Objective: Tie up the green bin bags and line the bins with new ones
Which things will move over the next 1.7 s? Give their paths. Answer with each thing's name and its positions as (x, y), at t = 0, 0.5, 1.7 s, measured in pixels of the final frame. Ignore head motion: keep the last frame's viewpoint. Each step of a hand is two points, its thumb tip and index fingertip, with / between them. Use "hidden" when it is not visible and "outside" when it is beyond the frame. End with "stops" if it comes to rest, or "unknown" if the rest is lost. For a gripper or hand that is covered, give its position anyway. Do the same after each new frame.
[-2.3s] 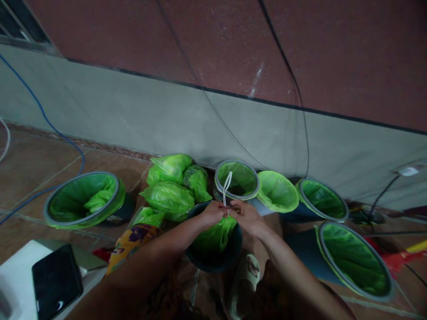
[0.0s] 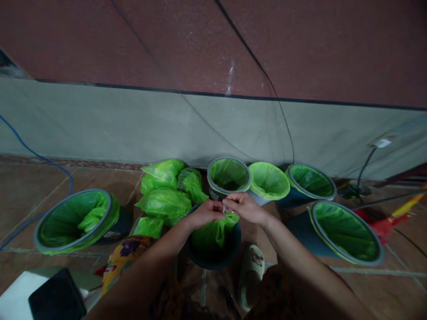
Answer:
left hand: (230, 218)/(228, 215) (226, 204)/(224, 209) (220, 209)/(222, 207)

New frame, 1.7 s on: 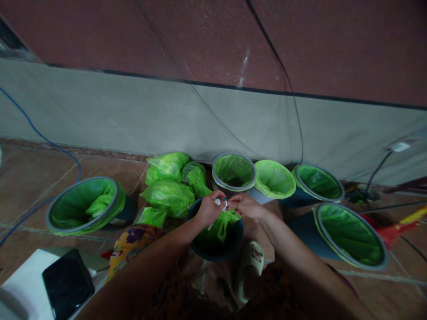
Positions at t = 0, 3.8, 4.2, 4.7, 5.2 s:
filled green bin bag with white drawstring: (219, 226) (158, 178) stops
new empty green bin bag: (152, 217) (149, 223) (138, 221) (196, 175) (184, 237)
left hand: (224, 203)/(226, 202) (152, 217)/(152, 217) (152, 223)/(149, 208) (135, 221)/(141, 208) (99, 243)/(114, 230)
right hand: (225, 204)/(226, 209) (168, 215)/(168, 210) (152, 214)/(148, 216) unknown

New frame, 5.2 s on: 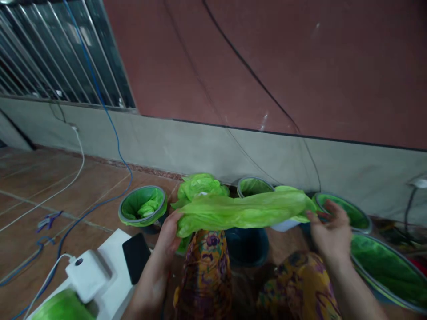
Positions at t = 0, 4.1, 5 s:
new empty green bin bag: (240, 211) (258, 281) (264, 302)
left hand: (185, 212)/(188, 209) (216, 218)/(215, 216) (206, 232)/(197, 216)

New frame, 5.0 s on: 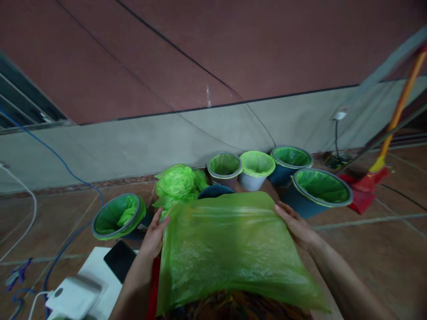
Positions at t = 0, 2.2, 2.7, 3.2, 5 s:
new empty green bin bag: (228, 249) (202, 216) (210, 204) hidden (225, 205)
left hand: (172, 217)/(164, 208) (161, 220)/(160, 213) (210, 201)/(210, 195) unknown
right hand: (274, 207)/(273, 202) (245, 200)/(240, 194) unknown

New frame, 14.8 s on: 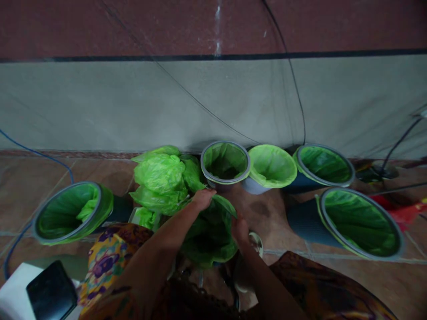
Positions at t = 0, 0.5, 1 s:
new empty green bin bag: (209, 231) (220, 222) (220, 226)
left hand: (212, 201)/(218, 193) (216, 184)/(215, 184) (213, 193)/(216, 195)

